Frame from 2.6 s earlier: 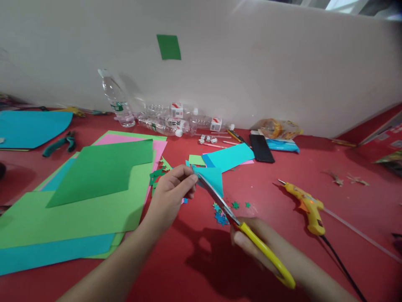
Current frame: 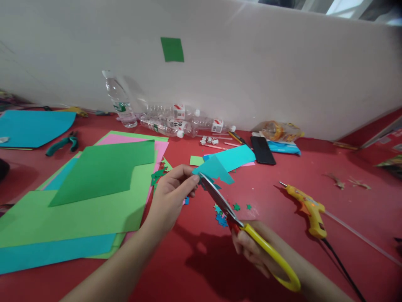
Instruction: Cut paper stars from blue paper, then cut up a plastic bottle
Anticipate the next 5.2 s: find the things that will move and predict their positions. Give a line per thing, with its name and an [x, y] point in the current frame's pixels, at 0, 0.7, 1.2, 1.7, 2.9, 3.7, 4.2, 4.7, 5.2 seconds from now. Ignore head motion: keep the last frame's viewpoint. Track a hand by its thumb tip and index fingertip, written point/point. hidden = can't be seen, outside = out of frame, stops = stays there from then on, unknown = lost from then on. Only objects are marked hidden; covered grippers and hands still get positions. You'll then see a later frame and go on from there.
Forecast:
yellow-handled scissors: [244, 227] [245, 227] [242, 228] [241, 229] [239, 227] [238, 225] [246, 214] [257, 198] [246, 195]
light blue paper piece with star cutouts: [214, 170] [215, 173] [213, 172] [213, 172] [216, 172] [215, 173] [207, 177] [217, 198] [217, 198]
small light blue paper star: hidden hidden hidden hidden hidden hidden hidden [212, 175] [232, 202]
left hand: [197, 177]/[197, 182] [200, 178]/[199, 182] [200, 178]/[200, 182] [202, 179]/[202, 182] [204, 178]/[206, 177] [203, 179]/[200, 182] [203, 177]/[199, 182] [215, 180]/[211, 184] [232, 215]/[232, 217]
right hand: [229, 231]/[240, 252] [239, 230]/[241, 252] [229, 230]/[236, 254] [232, 230]/[233, 253] [229, 230]/[236, 251] [227, 228]/[232, 249] [236, 210]/[236, 233] [244, 196]/[246, 217] [231, 210]/[238, 212]

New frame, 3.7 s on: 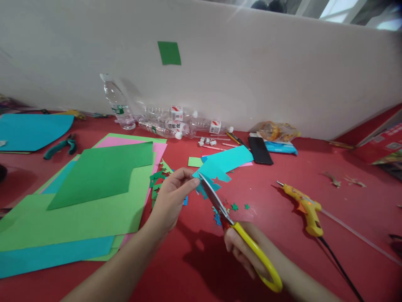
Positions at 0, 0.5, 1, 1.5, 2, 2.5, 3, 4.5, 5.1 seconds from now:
yellow-handled scissors: [235, 225] [243, 213] [253, 198] [243, 195] [256, 190] [252, 191] [256, 190] [255, 198] [250, 201]
light blue paper piece with star cutouts: [212, 174] [205, 178] [215, 199] [215, 199] [217, 201] [214, 191] [222, 180] [219, 182] [219, 182]
small light blue paper star: hidden hidden [210, 176] [229, 202] [240, 204] [240, 206] [242, 205] [233, 207] [217, 189]
left hand: [201, 180]/[197, 183] [201, 178]/[197, 183] [212, 180]/[208, 185] [230, 215]/[229, 217] [204, 201]/[217, 189] [212, 190]/[209, 191] [213, 179]/[218, 175] [235, 210]/[233, 214] [221, 187]/[216, 190]
right hand: [224, 227]/[230, 249] [233, 209]/[234, 233] [240, 196]/[244, 216] [228, 210]/[236, 212] [240, 197]/[249, 206] [239, 199]/[246, 207] [241, 198]/[247, 206] [235, 205]/[238, 210] [237, 214]/[242, 222]

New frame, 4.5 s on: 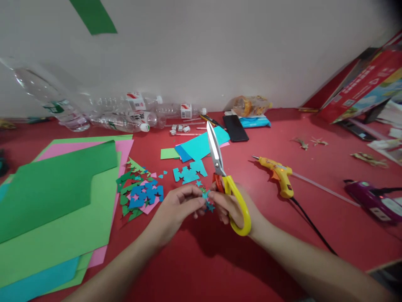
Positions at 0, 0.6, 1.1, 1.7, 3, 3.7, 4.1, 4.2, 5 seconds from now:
yellow-handled scissors: [226, 180] [222, 185] [214, 206] stops
small light blue paper star: [205, 195] [185, 181] [166, 170] [167, 174] [167, 175] [164, 174] [164, 174] [166, 175] [166, 177]
left hand: [207, 198]/[206, 202] [188, 178]/[185, 183] [167, 173]/[167, 179] [167, 176]/[167, 182] [167, 176]/[166, 183] [164, 174]/[163, 179] [165, 176]/[164, 181] stops
right hand: [207, 193]/[212, 196] [208, 202]/[218, 207] [204, 224]/[220, 222] [202, 223]/[219, 223] [201, 217]/[215, 225] [198, 218]/[217, 222] [202, 220]/[219, 223] [203, 218]/[218, 224] [203, 216]/[221, 221]

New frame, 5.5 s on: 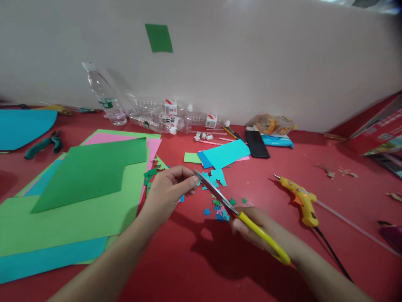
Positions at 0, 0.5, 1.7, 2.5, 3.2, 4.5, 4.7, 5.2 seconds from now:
yellow-handled scissors: [240, 216] [237, 218] [228, 210] [246, 193] [243, 195] [269, 186] [266, 190] [241, 204]
light blue paper piece with star cutouts: [215, 178] [215, 178] [215, 178] [215, 178] [215, 178] [237, 188] [235, 184] [197, 157]
small light blue paper star: [199, 180] [199, 178] [191, 172] [224, 200] hidden hidden hidden hidden
left hand: [199, 178]/[196, 183] [199, 178]/[196, 186] [190, 174]/[188, 183] [223, 200]/[220, 208] [218, 198]/[218, 206] [235, 194]/[237, 197] [233, 192]/[232, 207] [200, 166]/[201, 173]
right hand: [230, 221]/[241, 233] [227, 223]/[234, 241] [215, 215]/[228, 229] [231, 203]/[235, 207] [237, 204]/[239, 206] [246, 188]/[249, 196] [245, 190]/[252, 204] [231, 214]/[248, 220]

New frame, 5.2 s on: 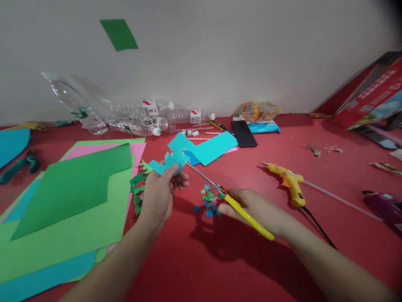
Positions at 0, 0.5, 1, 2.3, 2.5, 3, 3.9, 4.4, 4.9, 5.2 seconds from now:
yellow-handled scissors: [227, 197] [230, 200] [229, 201] [228, 204] [228, 204] [228, 203] [228, 203] [226, 206] stops
light blue paper piece with star cutouts: [175, 158] [185, 158] [186, 158] [185, 160] [185, 159] stops
left hand: [181, 166]/[182, 173] [189, 170]/[193, 178] [187, 170]/[185, 176] [184, 170]/[183, 178] [185, 170]/[183, 177] [184, 169]/[183, 179] [182, 169]/[177, 177] [186, 169]/[185, 176] stops
right hand: [216, 210]/[235, 212] [217, 209]/[233, 218] [215, 208]/[230, 219] [218, 208]/[229, 223] [217, 209]/[229, 223] [216, 208]/[229, 223] [219, 208]/[222, 223] [215, 209]/[218, 227] [214, 209]/[221, 229] [214, 208]/[221, 227]

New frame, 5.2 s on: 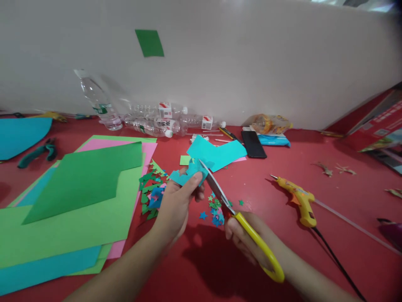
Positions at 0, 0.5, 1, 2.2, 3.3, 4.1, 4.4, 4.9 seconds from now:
left hand: [202, 174]/[200, 181] [200, 174]/[197, 183] [195, 168]/[196, 177] [190, 170]/[190, 177] [195, 174]/[193, 182] [195, 173]/[193, 182] [195, 174]/[193, 182] [191, 170]/[187, 178]

